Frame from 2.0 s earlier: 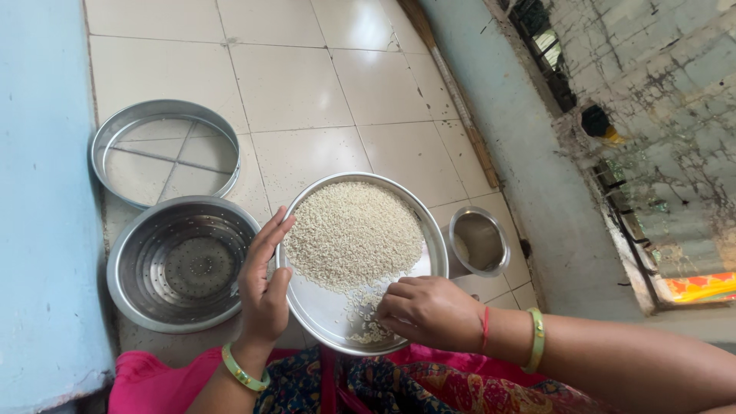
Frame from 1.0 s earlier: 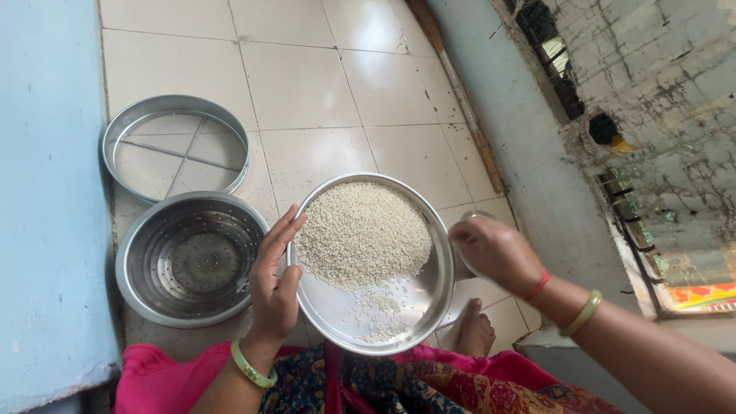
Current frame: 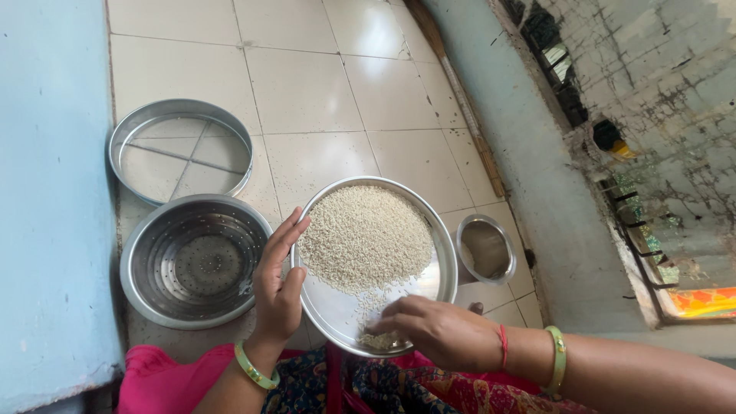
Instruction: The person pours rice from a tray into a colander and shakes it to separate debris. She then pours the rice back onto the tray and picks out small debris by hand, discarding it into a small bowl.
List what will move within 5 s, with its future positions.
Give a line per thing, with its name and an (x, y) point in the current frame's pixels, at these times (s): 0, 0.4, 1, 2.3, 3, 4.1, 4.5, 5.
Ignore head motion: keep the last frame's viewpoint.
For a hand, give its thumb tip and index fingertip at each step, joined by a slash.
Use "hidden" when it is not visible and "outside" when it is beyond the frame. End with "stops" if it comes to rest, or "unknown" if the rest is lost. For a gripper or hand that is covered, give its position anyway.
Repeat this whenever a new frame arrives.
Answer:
left hand: (297, 270)/(306, 220) (297, 269)/(306, 219) (298, 271)/(306, 220) (295, 269)/(304, 219) (296, 269)/(306, 219) (297, 270)/(306, 219) (299, 268)/(309, 219) (315, 276)/(324, 226)
right hand: (403, 335)/(374, 324) (392, 332)/(363, 330) (399, 325)/(377, 313) (387, 323)/(355, 315) (382, 318)/(345, 301) (396, 313)/(374, 302) (388, 321)/(362, 309) (379, 320)/(351, 298)

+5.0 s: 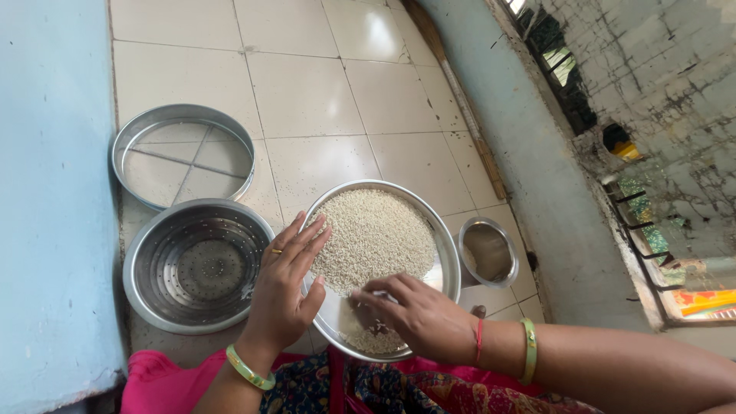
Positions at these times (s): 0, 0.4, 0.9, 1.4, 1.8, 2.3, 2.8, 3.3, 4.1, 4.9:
left hand: (318, 280)/(327, 229) (317, 279)/(326, 229) (316, 275)/(323, 227) (320, 276)/(326, 227) (321, 276)/(326, 227) (322, 268)/(323, 224) (325, 262)/(322, 220) stops
right hand: (382, 323)/(354, 301) (382, 314)/(353, 293) (397, 320)/(379, 303) (388, 305)/(377, 294) (386, 304)/(383, 291) (482, 243)/(478, 238) (439, 267)/(435, 262) (402, 310)/(396, 299) (363, 319)/(359, 308) (431, 251)/(432, 248)

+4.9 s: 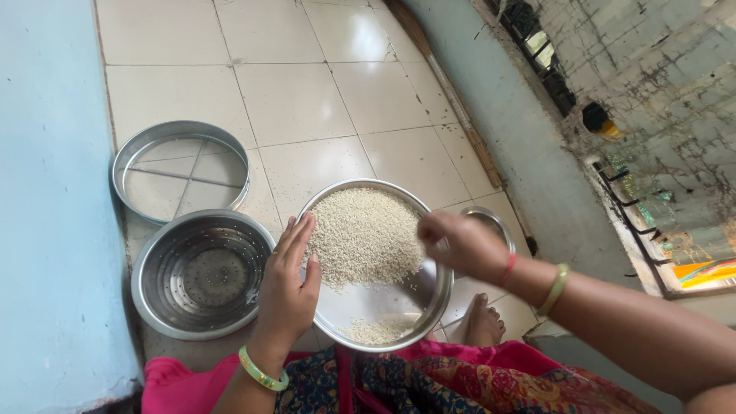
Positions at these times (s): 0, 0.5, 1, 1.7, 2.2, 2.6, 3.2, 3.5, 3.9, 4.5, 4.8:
right hand: (420, 243)/(421, 240) (477, 215)/(475, 211) (410, 295)/(389, 276) (428, 272)/(411, 268) (422, 309)/(412, 316) (425, 289)/(403, 281) (392, 320)/(391, 314) (400, 309)/(393, 307) (398, 315)/(399, 305) (490, 222)/(486, 219) (476, 225)/(472, 218)

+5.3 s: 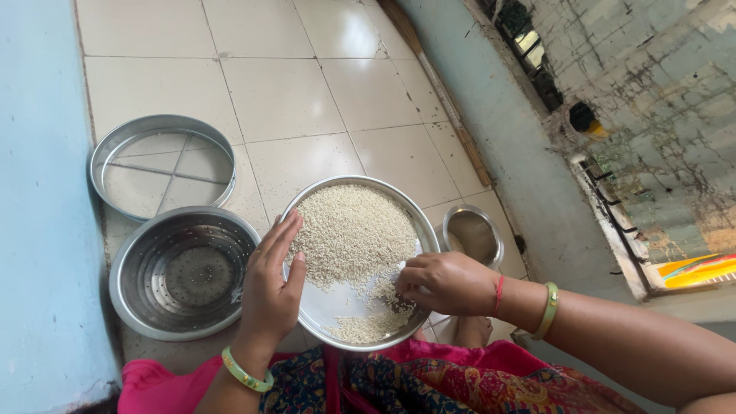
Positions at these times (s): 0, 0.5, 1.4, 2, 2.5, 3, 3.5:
right hand: (405, 294)/(405, 291) (408, 301)/(412, 299) (470, 221)/(462, 215) (396, 299)/(374, 293) (415, 274)/(402, 270) (402, 296)/(396, 292) (397, 287)/(381, 281)

